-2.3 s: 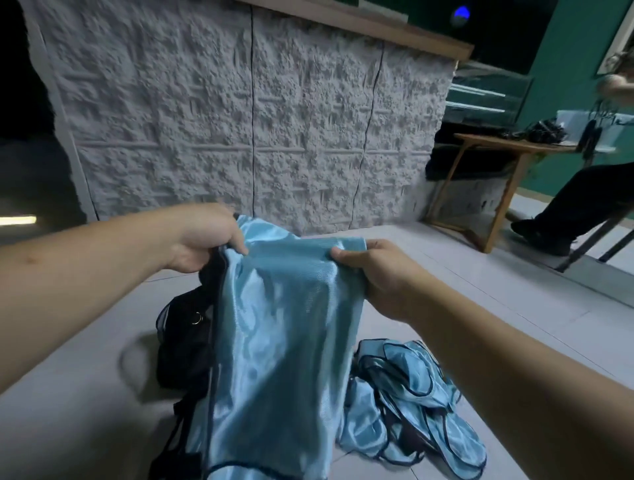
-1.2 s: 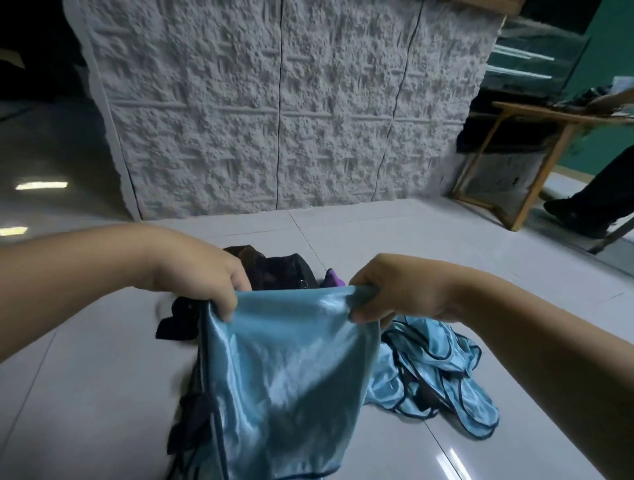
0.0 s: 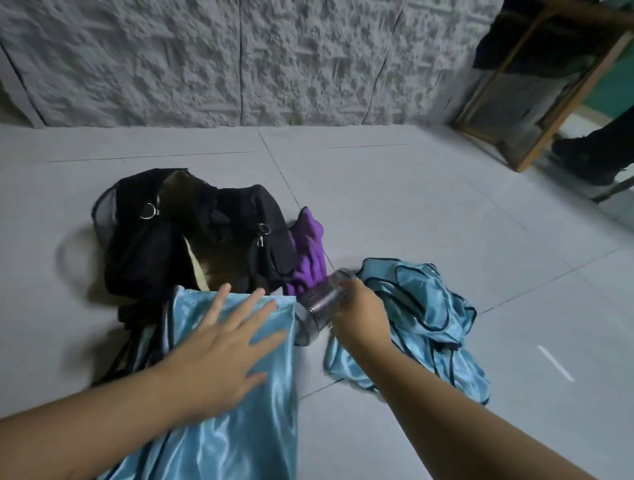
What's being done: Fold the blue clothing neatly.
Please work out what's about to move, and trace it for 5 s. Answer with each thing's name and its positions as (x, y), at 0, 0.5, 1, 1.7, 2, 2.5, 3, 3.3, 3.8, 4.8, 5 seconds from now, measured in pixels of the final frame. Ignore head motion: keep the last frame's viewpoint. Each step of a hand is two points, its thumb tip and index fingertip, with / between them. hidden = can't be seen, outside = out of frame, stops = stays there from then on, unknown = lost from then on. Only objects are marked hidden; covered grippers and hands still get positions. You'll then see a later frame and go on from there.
light blue satin vest with dark trim: (421, 302) (410, 296) (435, 295) (357, 331) (354, 340) (364, 306) (354, 298) (352, 282) (331, 225) (180, 203) (227, 191)
left hand: (258, 375)/(276, 331) (273, 369)/(269, 330) (380, 281)/(394, 321) (344, 292)/(348, 297) (375, 275)/(351, 318) (359, 279)/(372, 282) (364, 231)/(370, 234) (361, 171)/(359, 166) outside unknown
right hand: (338, 306)/(336, 291) (407, 322)/(425, 302) (396, 305)/(390, 304) (391, 327)/(387, 327) (370, 309)/(366, 314) (383, 325)/(371, 314) (405, 317)/(407, 316) (425, 254)/(421, 259) (553, 135)/(548, 153) outside/(555, 18) outside

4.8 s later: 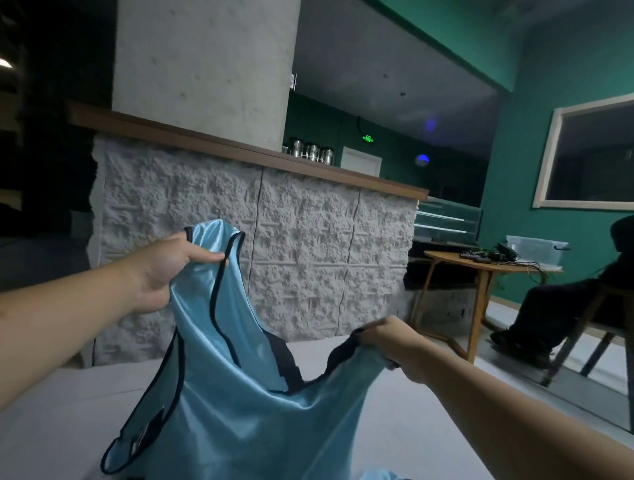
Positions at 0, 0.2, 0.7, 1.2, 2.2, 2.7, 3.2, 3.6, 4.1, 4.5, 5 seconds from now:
light blue satin vest with dark trim: (253, 421) (265, 415) (273, 414) (274, 416) (292, 417) (299, 415) (302, 395) (312, 412) (312, 422) (318, 428) (281, 418)
left hand: (224, 259)/(228, 252) (226, 259)/(228, 250) (214, 262)/(228, 263) (281, 259)/(289, 264) (235, 372)/(211, 392) (208, 303)/(230, 306) (234, 267)/(235, 280) (249, 310)/(237, 312) (212, 314)/(216, 296) (258, 299)/(257, 308) (294, 263)/(304, 284)
right hand: (358, 345)/(356, 349) (374, 322)/(362, 327) (384, 308)/(371, 317) (329, 280)/(317, 291) (387, 239)/(378, 241) (410, 270)/(411, 275) (427, 258)/(423, 247) (407, 265)/(404, 264) (419, 269)/(415, 261) (362, 293)/(383, 253) (282, 315)/(296, 280)

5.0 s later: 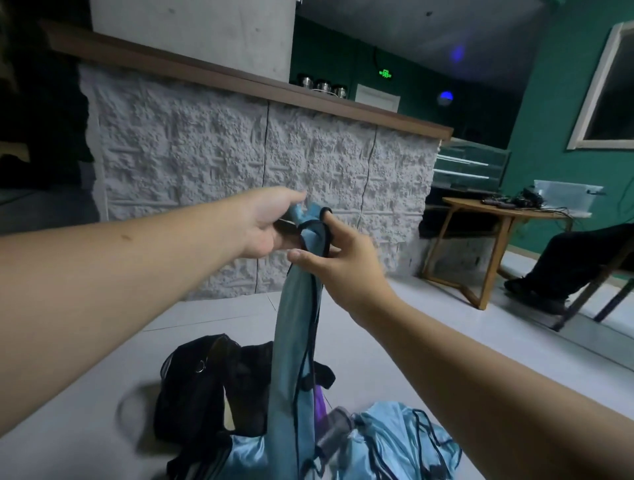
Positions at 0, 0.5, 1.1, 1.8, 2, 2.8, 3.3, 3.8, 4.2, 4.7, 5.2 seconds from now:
light blue satin vest with dark trim: (295, 356) (330, 359) (311, 357) (284, 359) (294, 354) (295, 375) (284, 398) (266, 422) (246, 456) outside outside
left hand: (306, 197)/(317, 220) (327, 284)/(303, 256) (296, 306)/(295, 290) (291, 225)/(314, 248) (288, 215)/(314, 239) (266, 302)/(270, 266) (287, 301)/(279, 308) (252, 370)/(252, 352) (246, 381)/(238, 382) (229, 428)/(245, 435) (225, 442)/(223, 437)
right hand: (294, 253)/(308, 215) (347, 214)/(335, 189) (356, 242)/(353, 207) (369, 230)/(342, 247) (371, 249)/(319, 264) (326, 287)/(324, 294) (317, 283)/(319, 304) (313, 358)/(322, 347) (313, 375)/(330, 380) (305, 428)/(299, 431) (282, 452)/(285, 453)

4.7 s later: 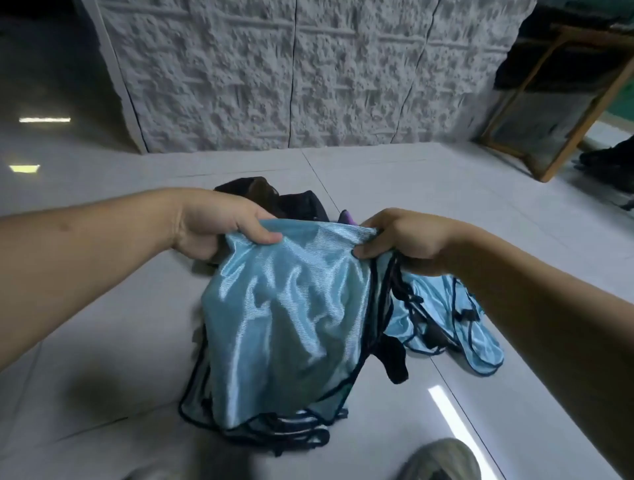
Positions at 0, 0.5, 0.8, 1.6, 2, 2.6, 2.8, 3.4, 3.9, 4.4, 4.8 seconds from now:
light blue satin vest with dark trim: (292, 317) (276, 339) (285, 310) stops
light blue satin vest with dark trim: (446, 317) (446, 317) (446, 317) (446, 317) (446, 317) (434, 289) (428, 285) (406, 281) (382, 285) (359, 291) (348, 295)
left hand: (279, 250)/(296, 259) (271, 271)/(268, 267) (281, 290)/(287, 271) (280, 324)/(277, 287) (320, 307)/(308, 298) (372, 316)/(363, 303) (401, 312)/(392, 300) (376, 261)/(387, 258) (349, 241)/(334, 253) (316, 228)/(289, 246) (287, 227)/(266, 249)
right hand: (359, 259)/(353, 262) (324, 284)/(326, 285) (307, 288)/(311, 268) (278, 311)/(287, 288) (382, 278)/(380, 272) (438, 306)/(445, 311) (434, 271)/(436, 273) (424, 303)/(423, 288) (422, 299)/(437, 268) (439, 306)/(442, 280) (440, 315)/(442, 313)

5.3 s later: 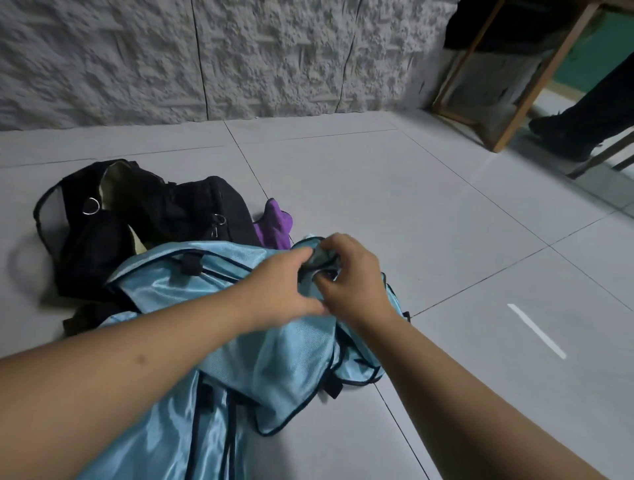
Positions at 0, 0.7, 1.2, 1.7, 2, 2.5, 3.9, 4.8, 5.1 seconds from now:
light blue satin vest with dark trim: (272, 346) (264, 323) (250, 311) (245, 307) (229, 294) (138, 183) hidden (98, 218) (52, 273)
left hand: (336, 312)/(328, 274) (250, 224)/(227, 216) (165, 173)/(177, 143) (117, 121)/(137, 115) (46, 47)/outside unknown
right hand: (325, 278)/(317, 258) (324, 355)/(325, 340) (364, 310)/(376, 310) (409, 228)/(404, 234) (450, 136)/(431, 114) outside unknown

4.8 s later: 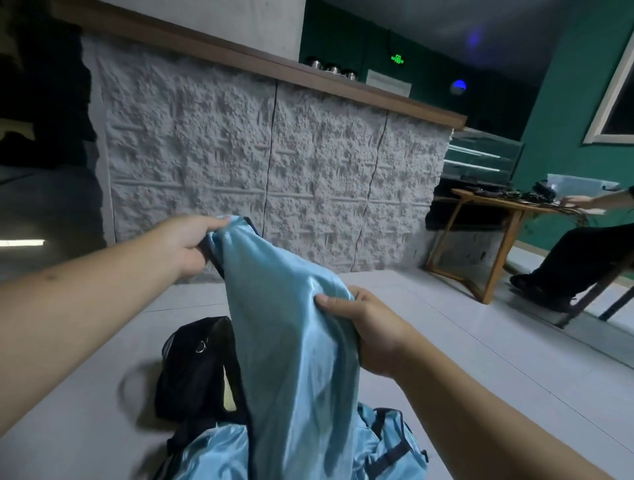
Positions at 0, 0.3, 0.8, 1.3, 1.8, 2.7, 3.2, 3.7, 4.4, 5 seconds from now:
light blue satin vest with dark trim: (297, 356) (293, 372) (303, 387) (267, 407) (246, 425) outside outside stops
light blue satin vest with dark trim: (388, 445) (388, 445) (388, 445) (388, 445) (388, 445) (388, 445) (388, 445) (388, 445) (388, 440) (399, 436)
left hand: (233, 221)/(234, 226) (249, 264)/(289, 325) (291, 344)/(293, 273) (247, 296)/(272, 287) (246, 388)/(228, 371) (210, 434)/(201, 435) (233, 476)/(231, 444) (252, 460)/(261, 438) (353, 453)/(353, 435) (389, 430)/(388, 422)
right hand: (312, 307)/(298, 307) (321, 292)/(308, 257) (341, 294)/(349, 253) (314, 331)/(304, 281) (300, 346)/(315, 352) (274, 437)/(273, 437) (239, 479)/(250, 440) (255, 467)/(261, 435) (396, 461)/(411, 447) (390, 399)/(386, 405)

